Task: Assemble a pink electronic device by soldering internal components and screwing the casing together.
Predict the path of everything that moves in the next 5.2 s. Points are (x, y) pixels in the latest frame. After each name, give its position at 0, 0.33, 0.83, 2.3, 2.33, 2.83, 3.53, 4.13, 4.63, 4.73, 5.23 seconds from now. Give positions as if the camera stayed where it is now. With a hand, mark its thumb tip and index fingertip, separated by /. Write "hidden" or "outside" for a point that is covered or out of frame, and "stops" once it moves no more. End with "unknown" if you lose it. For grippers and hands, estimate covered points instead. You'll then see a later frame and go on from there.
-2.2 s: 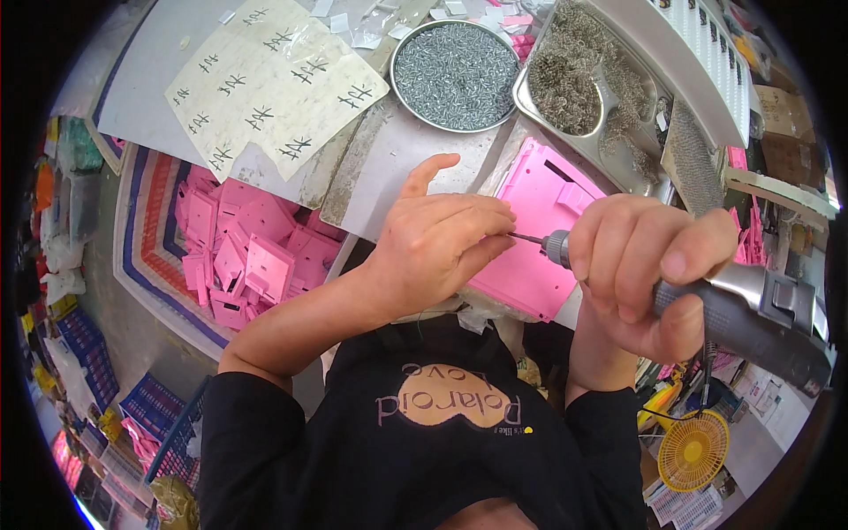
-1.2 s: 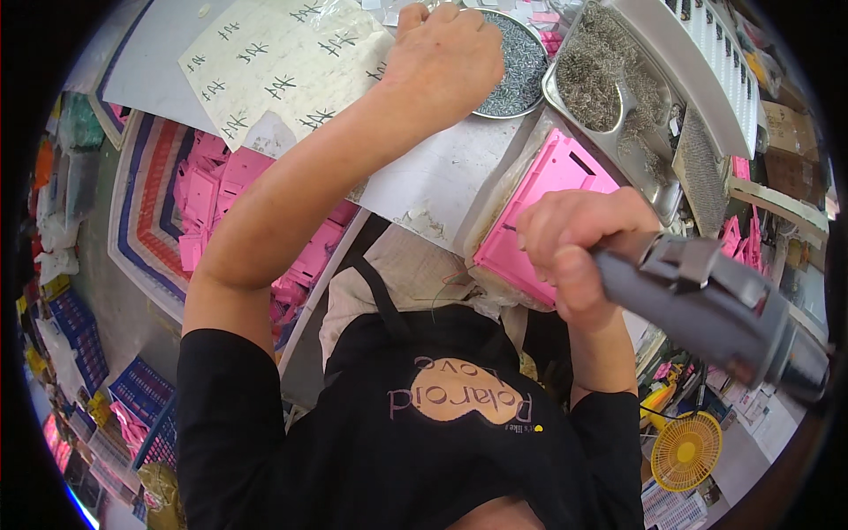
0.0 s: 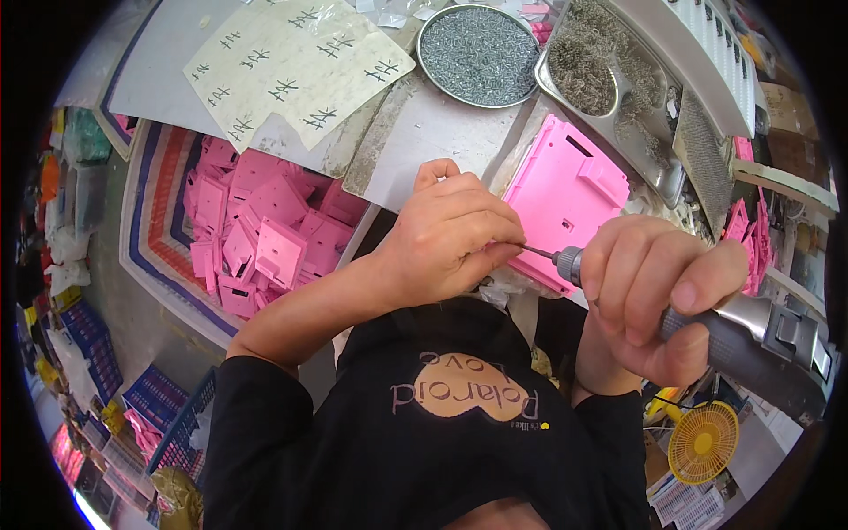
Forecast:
grey electric screwdriver: (713, 325) (663, 306) (626, 352) (770, 372) (772, 375) (782, 264) (769, 198) stops
closed pink device casing: (562, 203) (554, 198) (556, 192) (579, 140) (489, 88) hidden hidden hidden hidden hidden hidden
open pink casing with circuit board: hidden hidden hidden outside outside outside hidden (588, 248) (554, 201) (557, 203) (563, 200)
left hand: (504, 252)/(514, 238) (470, 232)/(526, 223) (488, 222)/(528, 218) (501, 119)/(498, 72) (425, 80)/(411, 29) (177, 131)/(159, 125) outside (510, 311)/(544, 309) (501, 275)/(524, 262) (525, 280)/(548, 262) (470, 290)/(489, 280)
right hand: (691, 356)/(689, 295) (617, 336)/(626, 271) (493, 301)/(524, 284) (772, 367)/(781, 346) (776, 372)/(785, 353) (772, 248)/(771, 205) (692, 246)/(696, 220) (623, 239)/(597, 217) (584, 218)/(592, 243) (596, 252)/(594, 276) (511, 271)/(525, 240)

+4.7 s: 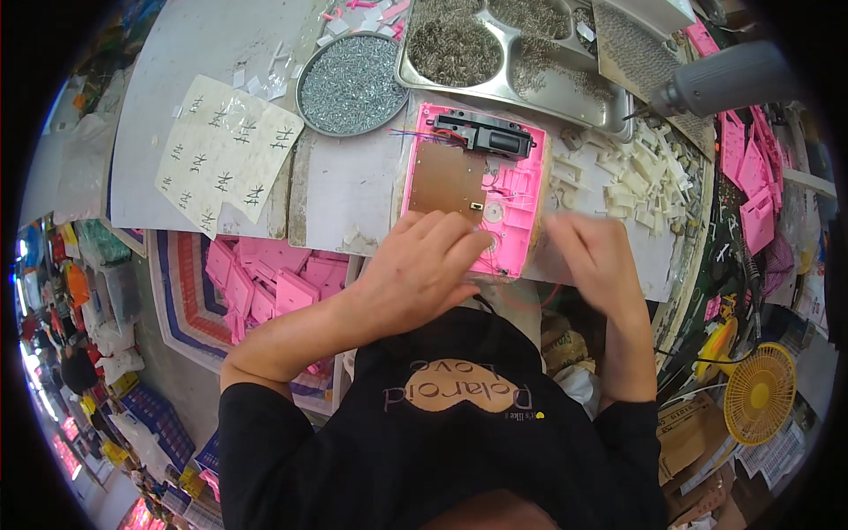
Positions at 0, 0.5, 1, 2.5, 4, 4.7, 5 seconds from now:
small round speaker: hidden hidden hidden (554, 183) (491, 242) stops
white plastic latch: hidden hidden hidden hidden hidden (591, 250) (547, 266)
small metal spring: hidden hidden hidden hidden hidden (547, 250) (508, 264)
left hand: (474, 276)/(489, 252) (420, 301)/(430, 288) (407, 319)/(402, 311) (409, 271)/(411, 259) (545, 89)/(536, 80) (534, 243)/(539, 236) (483, 263)/(506, 261)
right hand: (541, 224)/(557, 249) (453, 272)/(455, 238) (421, 273)/(427, 253) (570, 192)/(574, 175) (570, 196)/(575, 186) (584, 259)/(603, 228) (539, 278)/(555, 252)

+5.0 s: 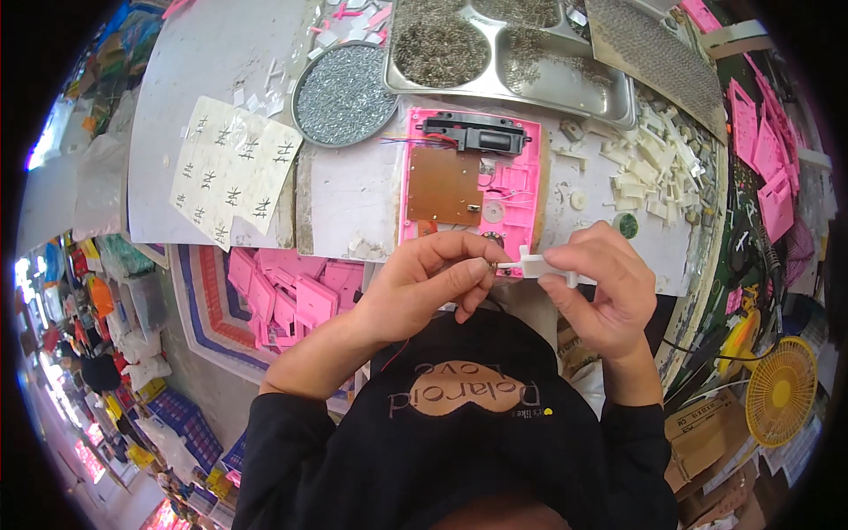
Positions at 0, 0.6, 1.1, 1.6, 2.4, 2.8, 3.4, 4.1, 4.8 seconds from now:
white plastic latch: (543, 266) (582, 280) (594, 254) (524, 218) (501, 216) stops
small metal spring: (505, 265) (545, 286) (561, 248) hidden hidden hidden hidden hidden hidden
small grey motor: hidden hidden hidden hidden hidden hidden (693, 181) (657, 243) (638, 226)
left hand: (478, 265)/(504, 263) (515, 216)/(507, 200) (508, 219)/(498, 208) (480, 186)/(473, 181) (482, 194)/(476, 185) (463, 189)/(459, 186) (533, 211)/(540, 178) (652, 163)/(629, 143) (679, 115)/(683, 103)
right hand: (538, 279)/(549, 252) (582, 302)/(570, 264) (590, 285)/(590, 241) (538, 235)/(537, 209) (511, 233)/(514, 212) (533, 242)/(536, 222) (681, 194)/(700, 179) (666, 248)/(664, 229) (636, 245)/(640, 211)

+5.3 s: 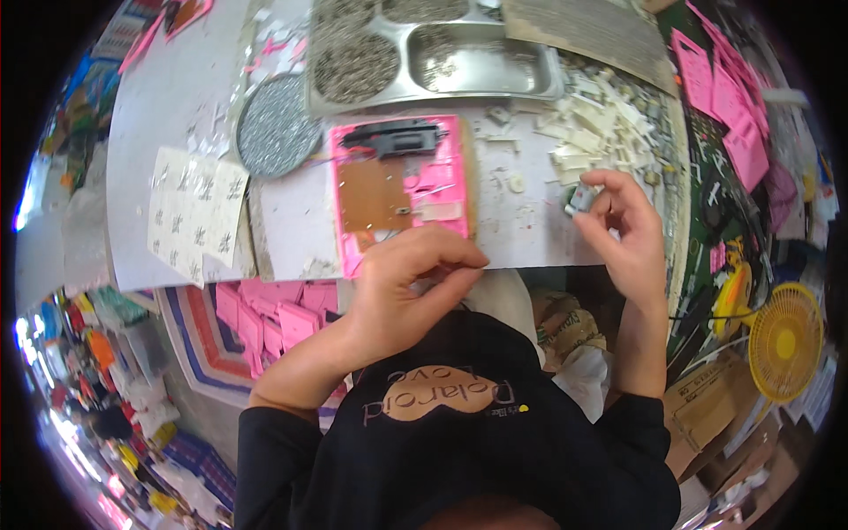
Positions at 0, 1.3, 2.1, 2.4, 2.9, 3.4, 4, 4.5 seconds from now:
small grey motor: (583, 197) (490, 246) (490, 248) (484, 252) (477, 273) (473, 255) (468, 178) (454, 172)
left hand: (467, 275)/(477, 261) (465, 277)/(458, 239) (463, 274)/(456, 239) (458, 266)/(458, 249) (452, 278)/(447, 269) (448, 270)/(436, 256) (405, 251)/(401, 239) (373, 203)/(369, 200)
right hand: (574, 225)/(576, 184) (485, 271)/(487, 216) (482, 276)/(489, 221) (484, 267)/(482, 233) (480, 286)/(472, 267) (480, 263)/(473, 244) (471, 189)/(470, 158) (462, 185)/(460, 160)

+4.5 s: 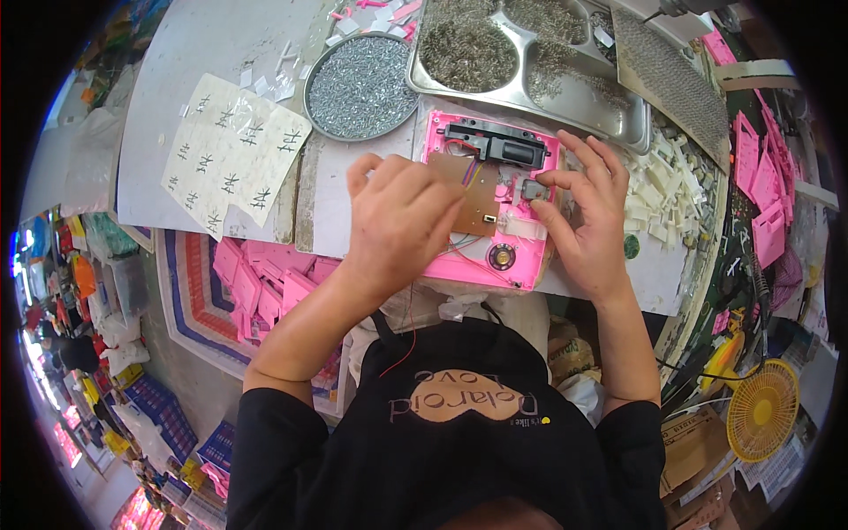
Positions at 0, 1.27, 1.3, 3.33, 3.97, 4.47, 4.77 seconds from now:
left hand: (451, 199)/(452, 195) (509, 182)/(523, 166) (510, 180)/(521, 168) (514, 206)/(515, 197) stops
right hand: (539, 205)/(546, 182) (529, 190)/(537, 179) (528, 189)/(537, 179) (612, 289)/(629, 270) stops

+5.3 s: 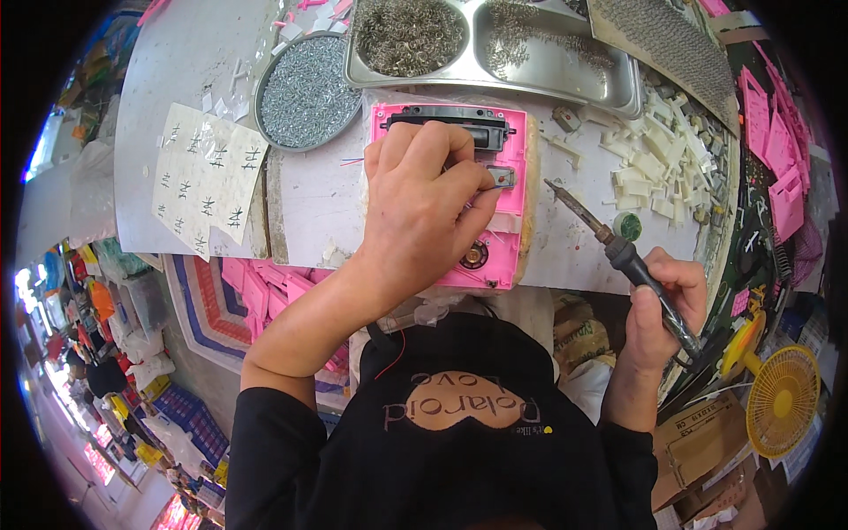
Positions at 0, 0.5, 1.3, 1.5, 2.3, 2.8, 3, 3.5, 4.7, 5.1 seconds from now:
black-handled soldering iron: (629, 262) (612, 262) (603, 249) (601, 248) (603, 248) (581, 264) (588, 263) (589, 262) (560, 134) (503, 105)
left hand: (484, 196)/(481, 185) (481, 193)/(480, 181) (485, 176)/(492, 169) (484, 176)/(492, 170) unknown
right hand: (634, 289)/(654, 269) (609, 285)/(631, 264) (602, 274)/(626, 252) (600, 273)/(623, 250) (602, 272)/(626, 251) (572, 281)/(597, 270) (577, 283)/(604, 273) (580, 280)/(606, 269) (525, 190)/(546, 107) (462, 146)/(462, 61)

